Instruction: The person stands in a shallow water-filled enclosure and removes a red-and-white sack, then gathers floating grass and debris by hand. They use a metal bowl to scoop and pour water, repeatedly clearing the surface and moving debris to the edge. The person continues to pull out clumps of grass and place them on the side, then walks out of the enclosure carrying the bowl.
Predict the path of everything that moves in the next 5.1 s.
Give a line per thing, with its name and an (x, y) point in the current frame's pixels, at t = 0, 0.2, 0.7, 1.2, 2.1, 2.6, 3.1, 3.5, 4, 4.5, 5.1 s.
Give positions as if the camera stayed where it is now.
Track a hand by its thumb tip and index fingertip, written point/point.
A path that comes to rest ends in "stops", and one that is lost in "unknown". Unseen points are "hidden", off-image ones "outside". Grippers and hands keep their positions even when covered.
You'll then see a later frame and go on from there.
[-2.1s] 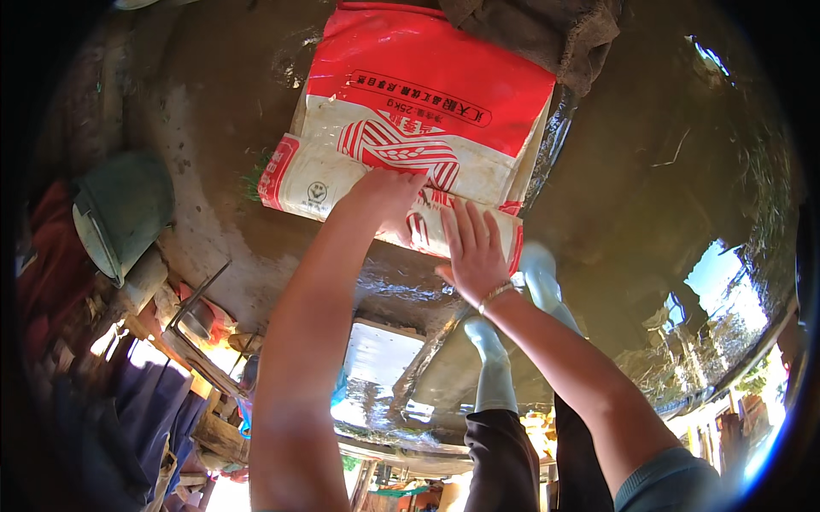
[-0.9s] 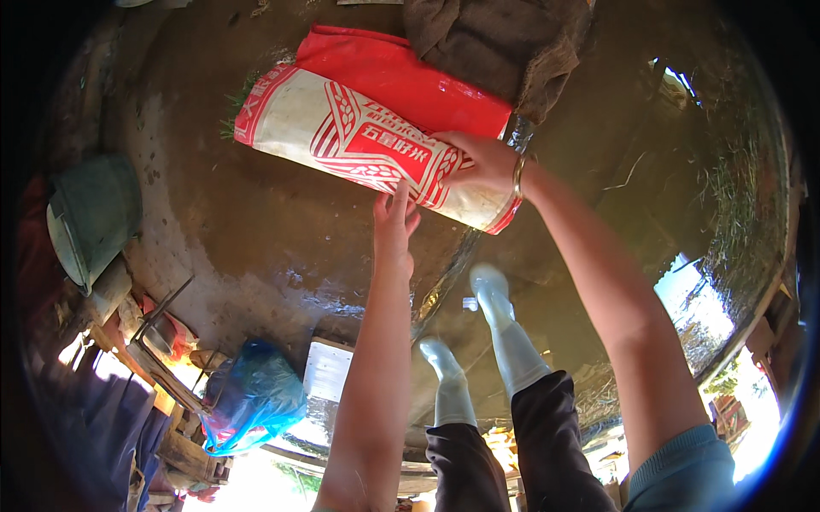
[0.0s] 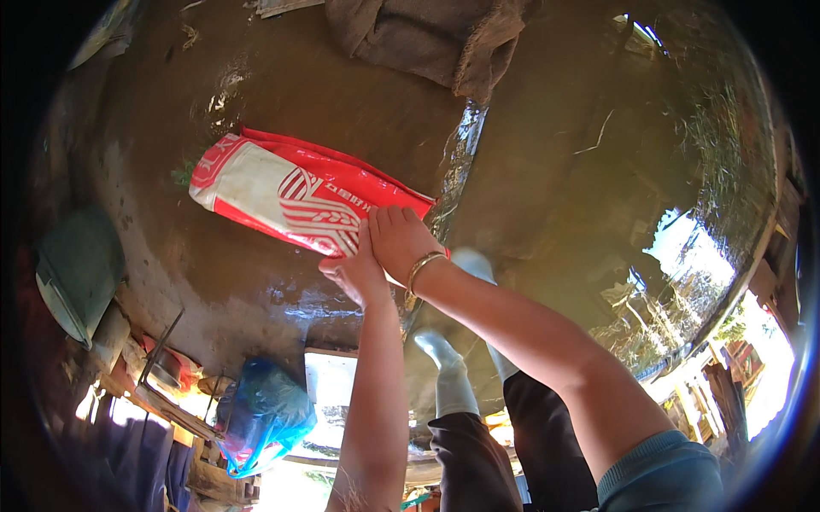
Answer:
red-and-white sack: (311, 200) (308, 193) (320, 194) (311, 166) (326, 109) (326, 109) (326, 109) (326, 109) (326, 109) (326, 109) hidden
left hand: (362, 221)/(338, 253) (369, 209)/(348, 245) (333, 231)/(333, 225) (323, 216)/(333, 198) (508, 313)/(508, 293) (561, 351)/(522, 294) (540, 375)/(512, 336) (537, 423)/(506, 387) (492, 480)/(469, 451) outside/(405, 511) outside
right hand: (386, 241)/(383, 226) (383, 255)/(377, 207) (387, 227)/(381, 172) (385, 212)/(379, 172) (425, 207)/(415, 169) (460, 268)/(465, 245) (470, 328)/(472, 308) (478, 374)/(477, 357) (471, 418)/(466, 402) (465, 415)/(462, 399) outside

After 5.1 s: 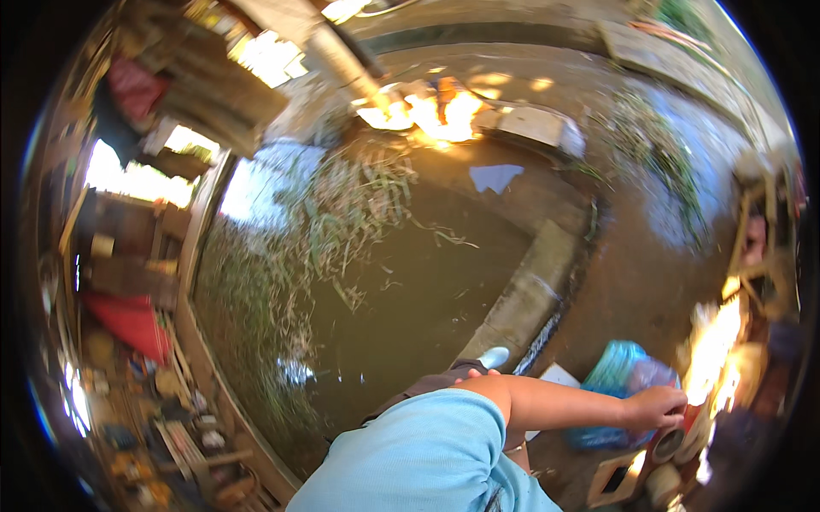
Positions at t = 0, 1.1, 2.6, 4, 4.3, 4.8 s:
clump of grassy green scraps: (653, 151) (653, 151) (653, 151) (615, 182) (611, 190) (596, 184)
left hand: (677, 419)/(673, 412) (730, 428)/(727, 421) (622, 126)/(605, 116) (615, 153)/(611, 174) (612, 163)/(600, 176) (616, 164)/(601, 173)
right hand: (556, 388)/(523, 375) (666, 339)/(646, 326) (696, 259)/(685, 282) (628, 162)/(623, 149) (632, 167)/(624, 155) (619, 155)/(630, 159)

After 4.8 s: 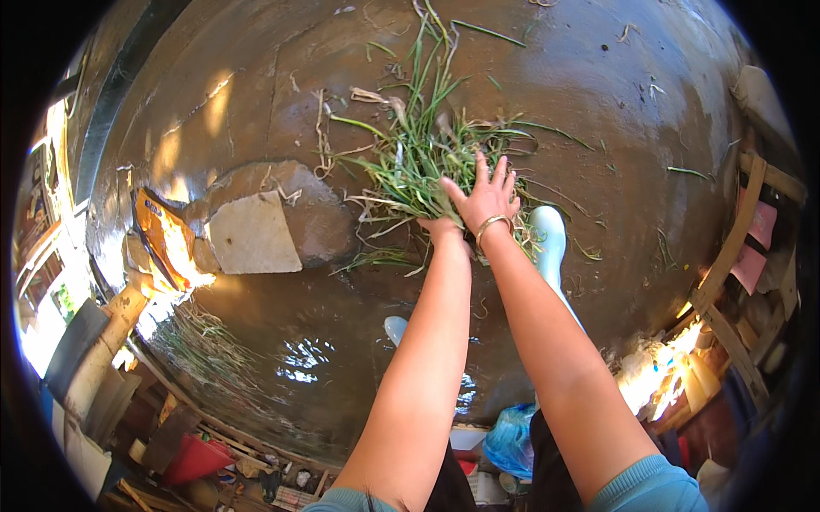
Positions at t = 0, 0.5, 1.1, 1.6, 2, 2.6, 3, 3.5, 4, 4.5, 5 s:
clump of grassy green scraps: (436, 170) (450, 253) (188, 362) (223, 353) (223, 353) hidden hidden hidden hidden hidden hidden
metal bowl: (606, 424) (606, 424) (606, 424) (606, 424) (606, 424) (606, 424) (606, 424) (606, 424) (606, 424) (610, 421) (615, 470)
left hand: (448, 196)/(424, 214) (433, 322)/(439, 307) (211, 460)/(213, 456) (395, 424)/(402, 417) (375, 411)/(379, 405) (415, 417)/(419, 407) (512, 420)/(516, 412) (526, 387)/(551, 376) (606, 421)/(609, 421) (612, 418)/(615, 420) (621, 475)/(626, 477)
right hand: (448, 184)/(487, 157) (423, 318)/(437, 280) (176, 433)/(164, 410) (354, 372)/(359, 367) (321, 365)/(329, 359) (306, 366)/(308, 363) (387, 433)/(388, 429) (324, 393)/(320, 387) (413, 414)/(413, 409) (478, 427)/(477, 421) (515, 450)/(517, 441)

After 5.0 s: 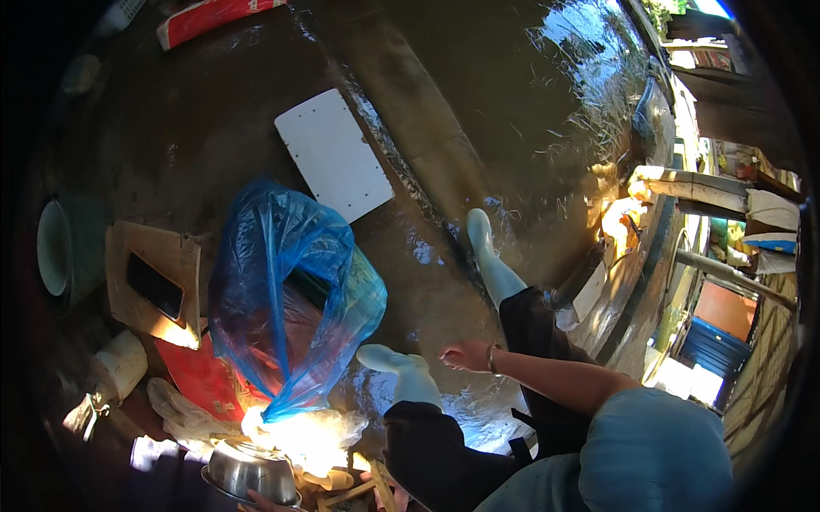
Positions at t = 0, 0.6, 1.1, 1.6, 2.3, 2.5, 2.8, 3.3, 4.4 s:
metal bowl: (251, 474) (582, 99) (535, 69) (520, 68) (466, 112) (474, 111) (518, 208) (532, 181) (523, 182)
left hand: (253, 490)/(238, 496) (574, 154)/(583, 140) (532, 85)/(529, 80) (515, 75)/(512, 71) (483, 110)/(480, 108) (489, 115)/(488, 117) (523, 206)/(523, 209) (539, 180)/(537, 183) (529, 181)/(529, 182)
right hand: (443, 359)/(441, 358) (547, 233)/(539, 233) (504, 237)/(496, 246) (553, 98)/(563, 105) (432, 114)/(433, 112) (450, 115)/(448, 111) (495, 204)/(499, 198) (511, 175)/(512, 170) (508, 174)/(509, 169)

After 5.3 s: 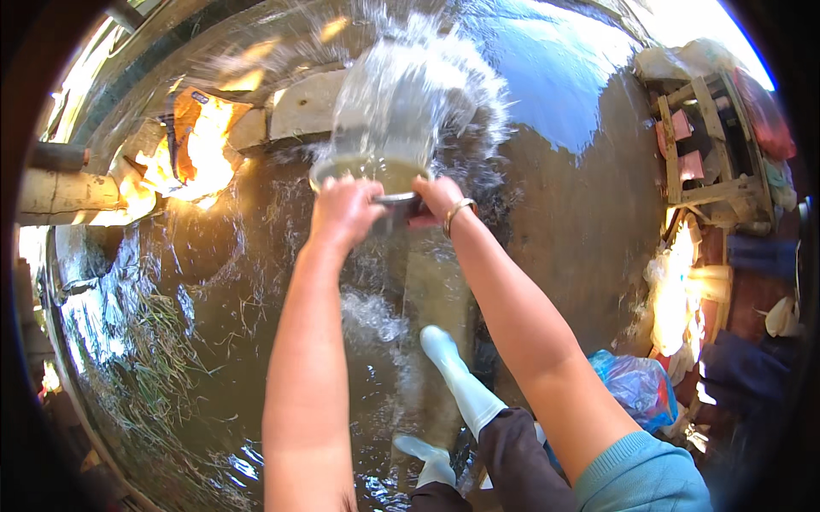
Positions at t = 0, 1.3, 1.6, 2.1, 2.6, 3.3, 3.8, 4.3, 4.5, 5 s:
metal bowl: (372, 183) (352, 371) (409, 413) (256, 355) (328, 419) (218, 460) (347, 440) (276, 493) (343, 458) (347, 488)
left hand: (381, 212)/(376, 204) (364, 393)/(359, 388) (404, 420)/(403, 420) (239, 366)/(246, 364) (318, 419)/(328, 418) (217, 475)/(214, 471) (336, 450)/(342, 443) (271, 509)/(277, 501) (341, 473)/(342, 471) outside
right hand: (413, 185)/(412, 202) (380, 355)/(391, 363) (402, 392)/(416, 390) (224, 333)/(227, 322) (296, 410)/(294, 394) (189, 457)/(195, 442) (317, 441)/(325, 429) (246, 492)/(238, 487) (305, 447)/(309, 432) (324, 488)/(318, 478)

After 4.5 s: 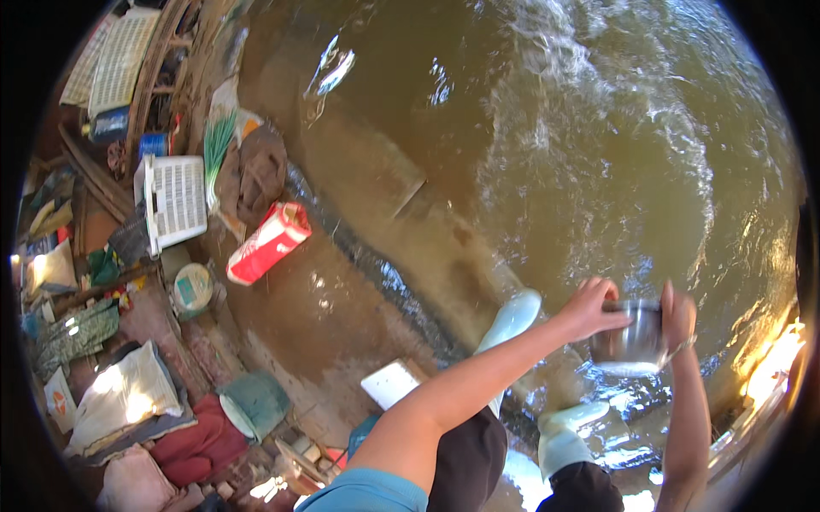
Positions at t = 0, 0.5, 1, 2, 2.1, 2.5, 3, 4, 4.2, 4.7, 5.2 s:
metal bowl: (629, 337) (648, 415) (504, 198) (291, 102) (295, 104) (339, 18) (311, 3) outside outside (269, 4) outside
small blue-and-white packet: hidden hidden hidden hidden hidden hidden (224, 22) (224, 22) (224, 22) (224, 24) (198, 57)
left hand: (623, 317)/(611, 298) (377, 331)/(377, 331) (341, 379)/(349, 381) (172, 145)/(178, 143) (189, 117)/(195, 115) (207, 82)/(212, 80) (231, 83)/(235, 83) (206, 78)/(209, 79) (213, 55)/(215, 54) (230, 27)/(228, 27) (203, 59)/(205, 61)
right hand: (668, 287)/(667, 305) (663, 342)/(677, 365) (534, 82)/(570, 137) (296, 65)/(314, 76) (301, 68)/(318, 79) outside outside outside outside outside outside

